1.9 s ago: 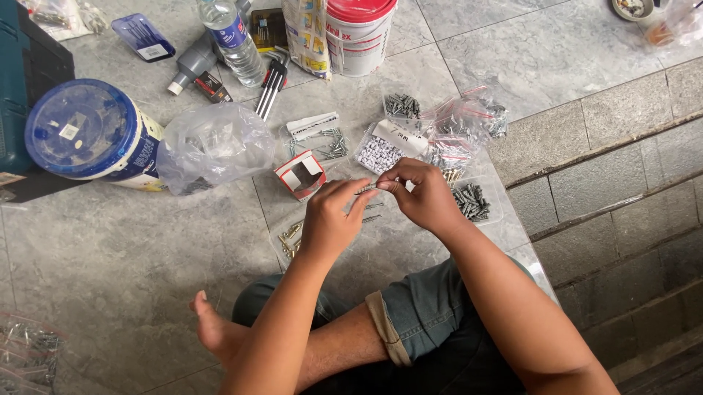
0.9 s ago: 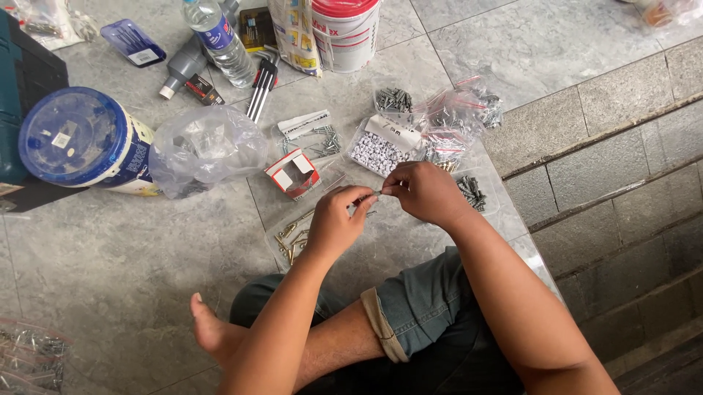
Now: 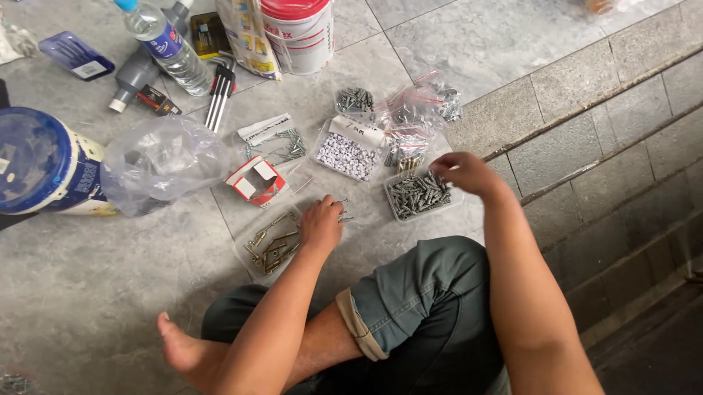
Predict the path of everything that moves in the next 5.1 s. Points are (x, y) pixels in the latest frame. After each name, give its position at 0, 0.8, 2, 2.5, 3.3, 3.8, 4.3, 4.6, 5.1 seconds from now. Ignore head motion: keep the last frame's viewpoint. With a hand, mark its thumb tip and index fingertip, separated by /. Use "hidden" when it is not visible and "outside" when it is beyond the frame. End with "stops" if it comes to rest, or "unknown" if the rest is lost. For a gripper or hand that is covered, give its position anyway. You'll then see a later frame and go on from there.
gray plastic wall anchor: hidden (342, 213) hidden (346, 217) (308, 191) (296, 181) (300, 184) (304, 180) (308, 183)
small silver screw: hidden hidden hidden (405, 178) (320, 185) (342, 168) (329, 171) (320, 176) (317, 180)
left hand: (340, 222)/(339, 216) (350, 212)/(346, 208) (357, 218)/(352, 213) (354, 217)/(350, 211) (326, 197)/(315, 182) (305, 184)/(306, 174) (308, 185)/(311, 176) (309, 185)/(312, 177) (308, 183)/(311, 187)
right hand: (434, 170)/(435, 167) (405, 189)/(404, 188) (417, 192)/(418, 195) (403, 183)/(404, 184) (324, 179)/(320, 181) (344, 169)/(342, 164) (336, 171)/(330, 170) (332, 175)/(326, 173) (327, 175)/(325, 178)

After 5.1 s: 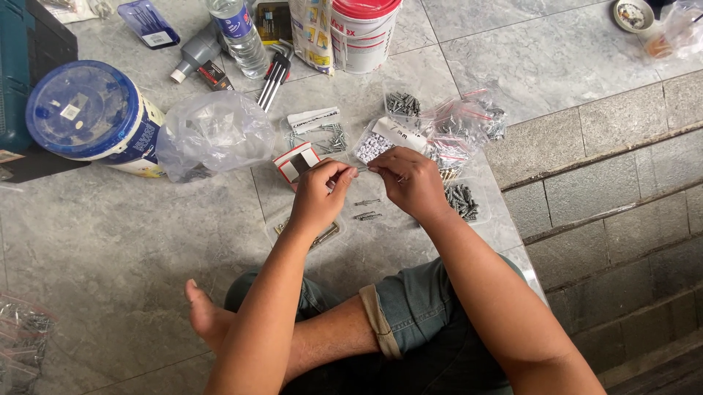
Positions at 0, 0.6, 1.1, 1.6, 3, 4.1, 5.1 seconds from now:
left hand: (355, 171)/(356, 175) (359, 175)/(363, 165) (366, 177)/(358, 154) (360, 175)/(364, 170) (366, 178)/(363, 177) (365, 178)/(368, 187) (361, 178)/(368, 185)

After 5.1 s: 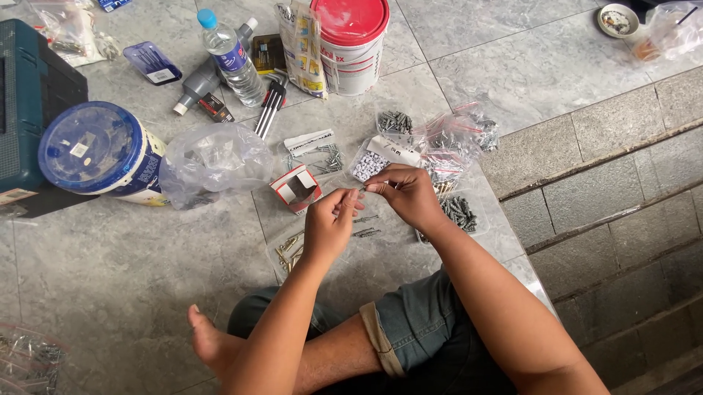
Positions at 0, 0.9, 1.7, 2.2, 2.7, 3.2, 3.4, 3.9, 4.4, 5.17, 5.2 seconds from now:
gray plastic wall anchor: hidden hidden hidden (373, 225) (373, 223) (380, 211) (383, 210) (384, 212) (383, 211) (378, 206) (378, 206)
left hand: (354, 193)/(363, 200) (368, 239)/(368, 241) (369, 230)/(365, 219) (382, 227)/(377, 218) (384, 222)/(377, 211) (381, 217)/(376, 215) (383, 216)/(377, 218) (384, 218)/(380, 214) (382, 218)/(379, 215) (376, 214)/(373, 209) (376, 214)/(373, 209)
right hand: (366, 186)/(365, 185) (379, 185)/(376, 175) (457, 160)/(452, 160) (414, 217)/(418, 210) (404, 195)/(405, 184) (409, 199)/(416, 196) (433, 206)/(431, 206) (431, 206)/(432, 206) (428, 211)/(431, 207) (435, 189)/(439, 193) (436, 188)/(439, 193)

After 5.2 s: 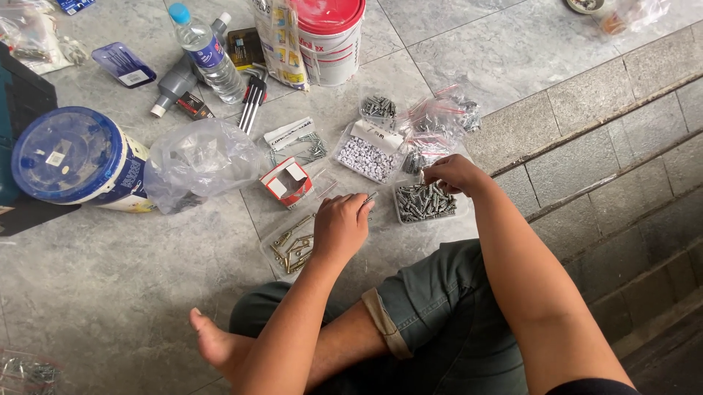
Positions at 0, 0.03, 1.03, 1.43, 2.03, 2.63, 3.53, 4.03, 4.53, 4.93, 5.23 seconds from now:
gray plastic wall anchor: (371, 196) (371, 196) (358, 185) (347, 187) (349, 186) (349, 184) (352, 186) (353, 188) (348, 189) stops
left hand: (370, 203)/(366, 200) (370, 204)/(366, 199) (354, 191)/(360, 183) (352, 188)/(353, 184) (352, 186)/(353, 192) (351, 184)/(353, 186) (354, 188)/(357, 195) (351, 188)/(357, 202) (346, 188)/(354, 200) (347, 186)/(355, 196) (358, 191)/(353, 187)
right hand: (426, 176)/(429, 180) (427, 175)/(430, 179) (370, 182)/(369, 180) (369, 183)/(366, 179) (365, 182)/(363, 182) (364, 183)/(361, 180) (365, 178)/(368, 180) (361, 180)/(363, 182) stops

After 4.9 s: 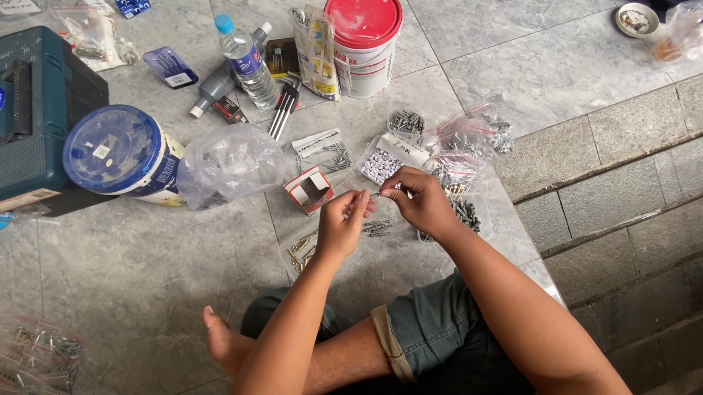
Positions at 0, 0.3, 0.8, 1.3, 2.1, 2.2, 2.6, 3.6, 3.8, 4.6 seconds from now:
left hand: (367, 195)/(374, 205) (376, 200)/(372, 196) (374, 201)/(371, 195) (377, 202)/(373, 193) (366, 201)/(369, 194) (361, 200)/(371, 205) (369, 204)/(370, 199) (375, 237)/(376, 236) (376, 238)/(372, 236) (336, 215)/(320, 201)
right hand: (381, 190)/(381, 193) (384, 193)/(385, 196) (382, 194)/(383, 196) (383, 193)/(382, 195) (379, 194)/(375, 193) (379, 195)/(375, 194) (382, 196)/(379, 198) (387, 195)/(383, 188) (385, 199)/(383, 193) (389, 206)/(384, 201)

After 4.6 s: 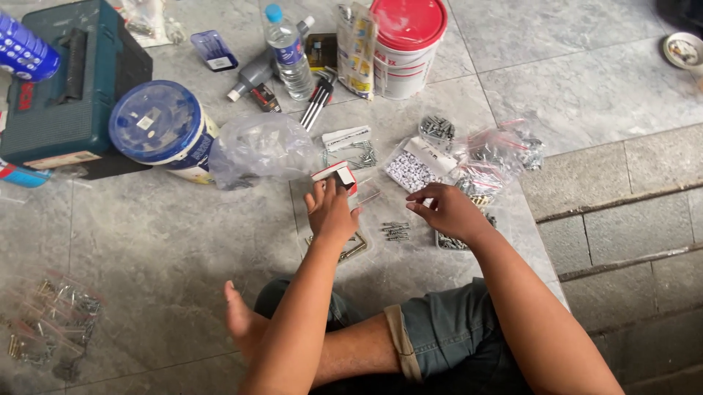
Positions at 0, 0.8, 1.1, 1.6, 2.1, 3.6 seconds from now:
small clear plastic bag: hidden hidden hidden hidden (335, 179) (380, 191)
left hand: (358, 211)/(344, 196) (360, 196)/(344, 188) (344, 191)/(343, 185) (340, 179)/(341, 176) (324, 168)/(325, 168) (389, 193)/(377, 173)
right hand: (414, 208)/(409, 203) (411, 211)/(408, 205) (410, 211)/(406, 206) (410, 211)/(404, 207) (408, 213)/(404, 209) (403, 196)/(400, 188)

